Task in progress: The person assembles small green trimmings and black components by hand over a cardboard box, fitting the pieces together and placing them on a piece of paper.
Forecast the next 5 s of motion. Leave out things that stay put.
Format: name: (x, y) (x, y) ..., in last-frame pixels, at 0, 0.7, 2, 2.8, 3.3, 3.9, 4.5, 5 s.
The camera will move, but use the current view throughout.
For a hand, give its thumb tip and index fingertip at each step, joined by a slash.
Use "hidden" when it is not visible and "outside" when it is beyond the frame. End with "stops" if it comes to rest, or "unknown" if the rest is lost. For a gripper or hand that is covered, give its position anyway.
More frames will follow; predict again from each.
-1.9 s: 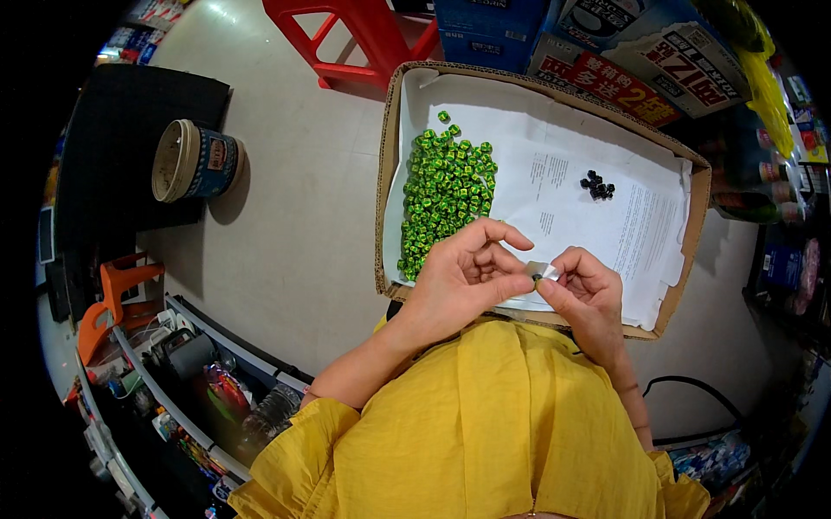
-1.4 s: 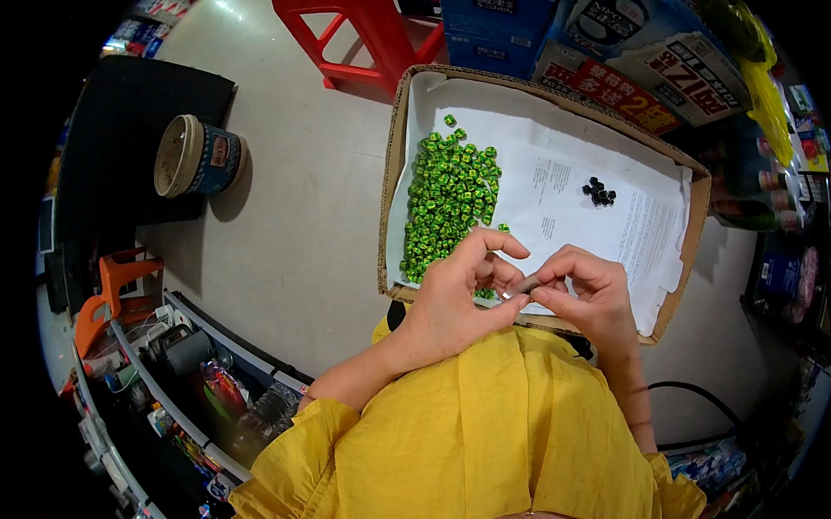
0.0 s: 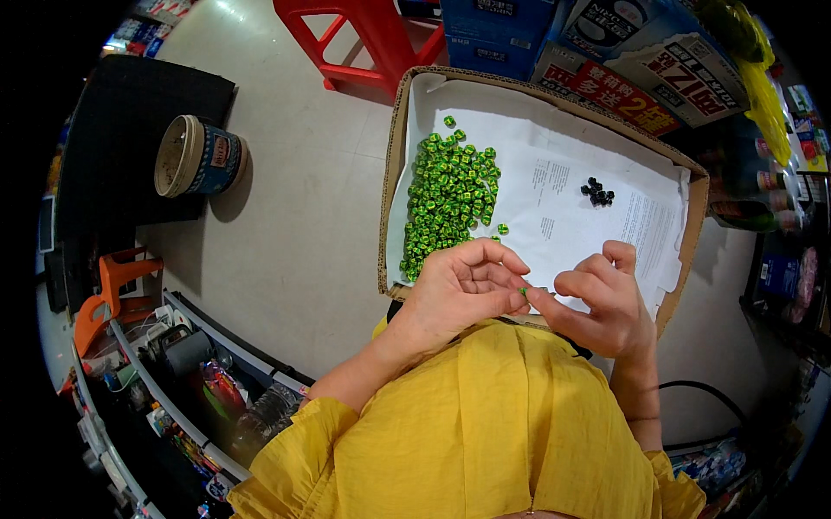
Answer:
green and silver foil wrapper: (523, 292) (536, 276) (503, 189) (508, 204) (524, 209) (526, 206) (520, 188) (512, 185)
left hand: (518, 296)/(519, 270) (526, 285)/(519, 251) (493, 203)/(477, 170) (496, 214)/(482, 183) (513, 222)/(485, 182) (522, 218)/(490, 176) (515, 205)/(488, 174) (505, 201)/(479, 179)
right hand: (551, 310)/(542, 296) (542, 287)/(550, 272) unknown

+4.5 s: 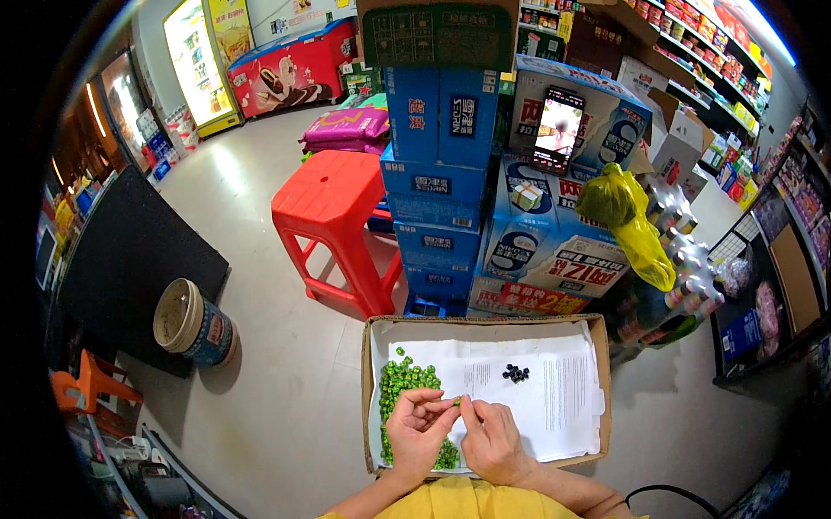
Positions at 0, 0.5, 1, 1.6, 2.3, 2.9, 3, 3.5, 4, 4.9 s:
green and silver foil wrapper: (457, 401) (451, 400) (461, 417) (453, 416) (453, 418) (454, 417) (448, 417) (470, 413) (473, 416) (474, 440)
left hand: (455, 412)/(435, 395) (448, 411)/(430, 399) (454, 419)/(444, 408) (446, 418)/(436, 408) (447, 420)/(438, 412) (448, 421)/(438, 413) (440, 420)/(430, 413) (462, 416)/(453, 400) (475, 428)/(457, 401) (468, 448)/(458, 419)
right hand: (472, 430)/(465, 400) (476, 429)/(462, 398) (585, 163)/(564, 144) (594, 139)/(582, 115) (596, 163)/(564, 151) (591, 158)/(566, 144) (565, 158)/(544, 140) (478, 421)/(470, 409) (484, 423)/(485, 415) (481, 443)/(473, 433)

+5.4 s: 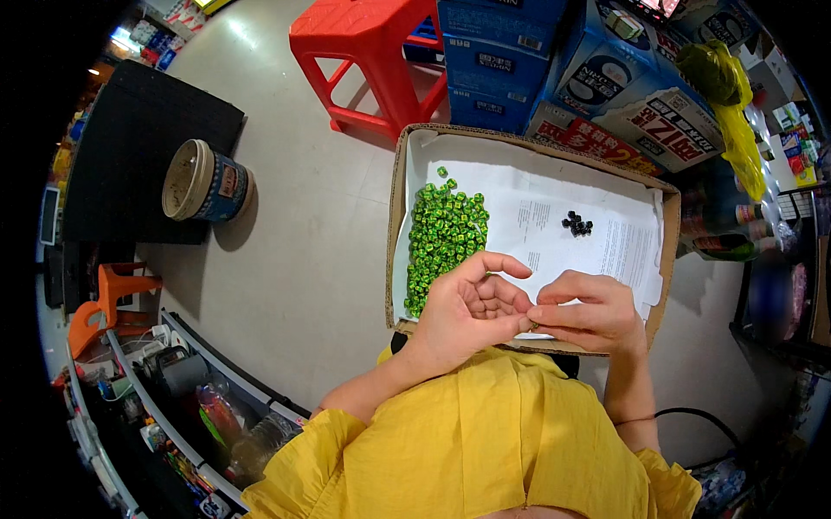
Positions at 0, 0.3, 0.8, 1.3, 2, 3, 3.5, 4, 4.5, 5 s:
green and silver foil wrapper: (532, 323) (536, 307) (544, 295) (526, 308) (525, 295) (522, 290) (529, 319) (528, 317) (528, 329) (522, 329)
left hand: (525, 321)/(521, 271) (527, 318)/(533, 294) (529, 302)/(530, 295) (519, 318)/(516, 309) (508, 305)/(511, 294) (511, 284)/(508, 281) (520, 323)/(519, 313) (515, 320)/(510, 307) (513, 337)/(503, 333) (514, 340)/(500, 333)
right hand: (544, 323)/(538, 316) (544, 318)/(545, 310) (545, 296)/(549, 297) (539, 303)/(538, 311) (527, 303)/(532, 294) (514, 316)/(526, 289) (530, 325)/(539, 312) (527, 321)/(536, 303) (534, 333)/(539, 318) (534, 345)/(531, 333)

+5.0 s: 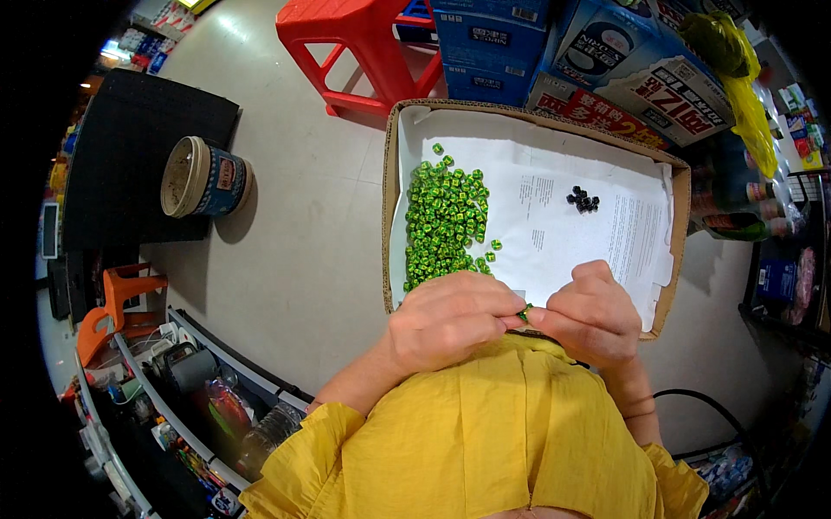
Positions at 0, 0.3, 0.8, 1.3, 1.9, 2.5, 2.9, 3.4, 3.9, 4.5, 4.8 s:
green and silver foil wrapper: (525, 313) (534, 319) (530, 315) (537, 310) (526, 302) (516, 295) (518, 296) (511, 300) (511, 288) (514, 302) (514, 302)
left hand: (516, 325)/(500, 318) (515, 335)/(503, 333) (508, 332)/(513, 316) (518, 333)/(523, 310) (522, 310)/(521, 293) (509, 297)/(511, 280) (519, 304)/(518, 282) (510, 304)/(502, 290) (502, 299)/(500, 283) (502, 304)/(505, 293) (499, 307)/(503, 292)
right hand: (539, 330)/(534, 318) (540, 322)/(543, 304) (543, 327)/(538, 316) (543, 315)/(544, 312) (535, 300)/(535, 298) (537, 296)/(532, 301) (536, 286)/(537, 302) (527, 302)/(522, 307) (522, 298)/(522, 287) (522, 302)/(521, 299) (534, 299)/(524, 302)

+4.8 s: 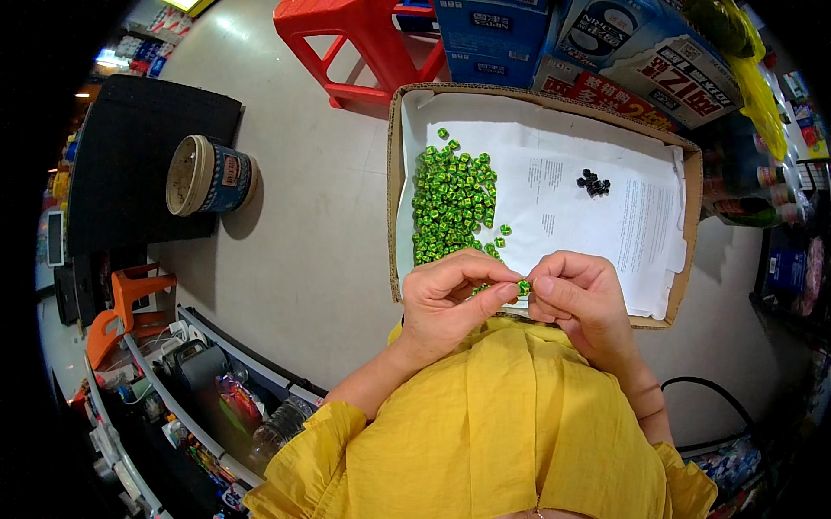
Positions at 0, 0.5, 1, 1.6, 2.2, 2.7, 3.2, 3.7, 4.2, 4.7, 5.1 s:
small black bead: hidden hidden hidden hidden hidden hidden hidden (608, 203) (616, 217) (616, 223) (618, 227)
small black bead: hidden hidden hidden hidden hidden hidden hidden (594, 200) (566, 252) (559, 300) (559, 300)
small black bead: hidden hidden hidden hidden hidden hidden hidden (601, 202) (610, 216) (599, 221) (605, 222)
left hand: (508, 292)/(512, 277) (504, 293)/(509, 279) (510, 305)/(517, 284) (509, 309)/(514, 294) (511, 301)/(519, 287) (503, 292)/(512, 275) (473, 233)/(473, 226) (519, 273)/(521, 264) (516, 279)/(523, 269) (512, 269)/(526, 260) (516, 275)/(527, 266)
right hand: (543, 283)/(534, 286) (523, 300)/(524, 288) (527, 306)/(529, 293) (528, 315)/(528, 302) (530, 305)/(534, 298) (528, 286)/(526, 286) (566, 240)/(570, 235) (601, 212)/(611, 199) (605, 223)/(620, 217) (601, 227)/(620, 225) (610, 233)/(619, 226)

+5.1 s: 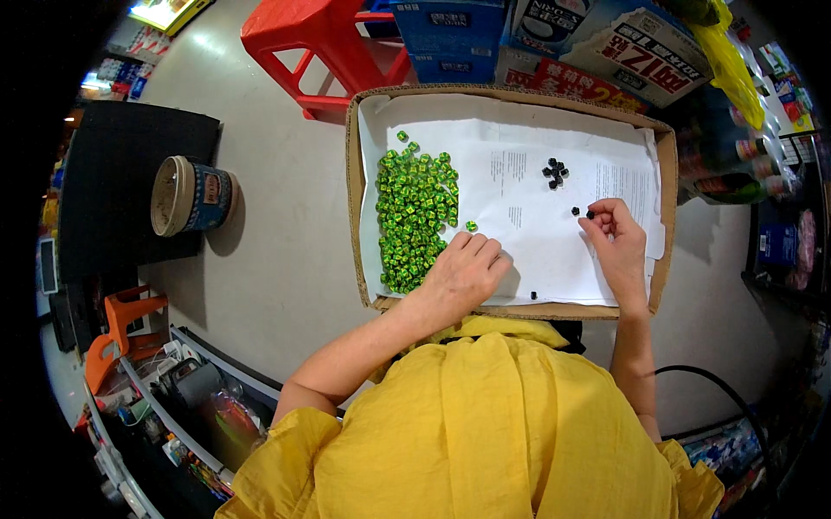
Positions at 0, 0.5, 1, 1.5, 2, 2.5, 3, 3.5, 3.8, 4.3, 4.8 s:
small black bead: (590, 215) (563, 238) (548, 251) (528, 272) (518, 287) (516, 267) (514, 273) (510, 283) (515, 290) stops
silver foil square: hidden hidden hidden (519, 258) (503, 253) (493, 257) (491, 259) (485, 278) (490, 280) stops
left hand: (487, 272)/(497, 262) (479, 278)/(483, 272) (487, 281)/(488, 273) (494, 274)/(499, 270) (503, 268)/(492, 243) (499, 272)/(501, 249) (503, 275)/(500, 255) (504, 281)/(495, 256) (507, 286)/(499, 264) (504, 291)/(499, 269) (506, 302)/(495, 263)
right hand: (582, 222)/(591, 214) (560, 245)/(566, 235) (548, 260)/(551, 248) (531, 280)/(532, 267) (519, 294)/(525, 278) (516, 276)/(528, 263) (512, 281)/(524, 265) (526, 310)/(526, 298) (526, 304)/(527, 298) (515, 294)/(526, 273) (521, 294)/(529, 283)

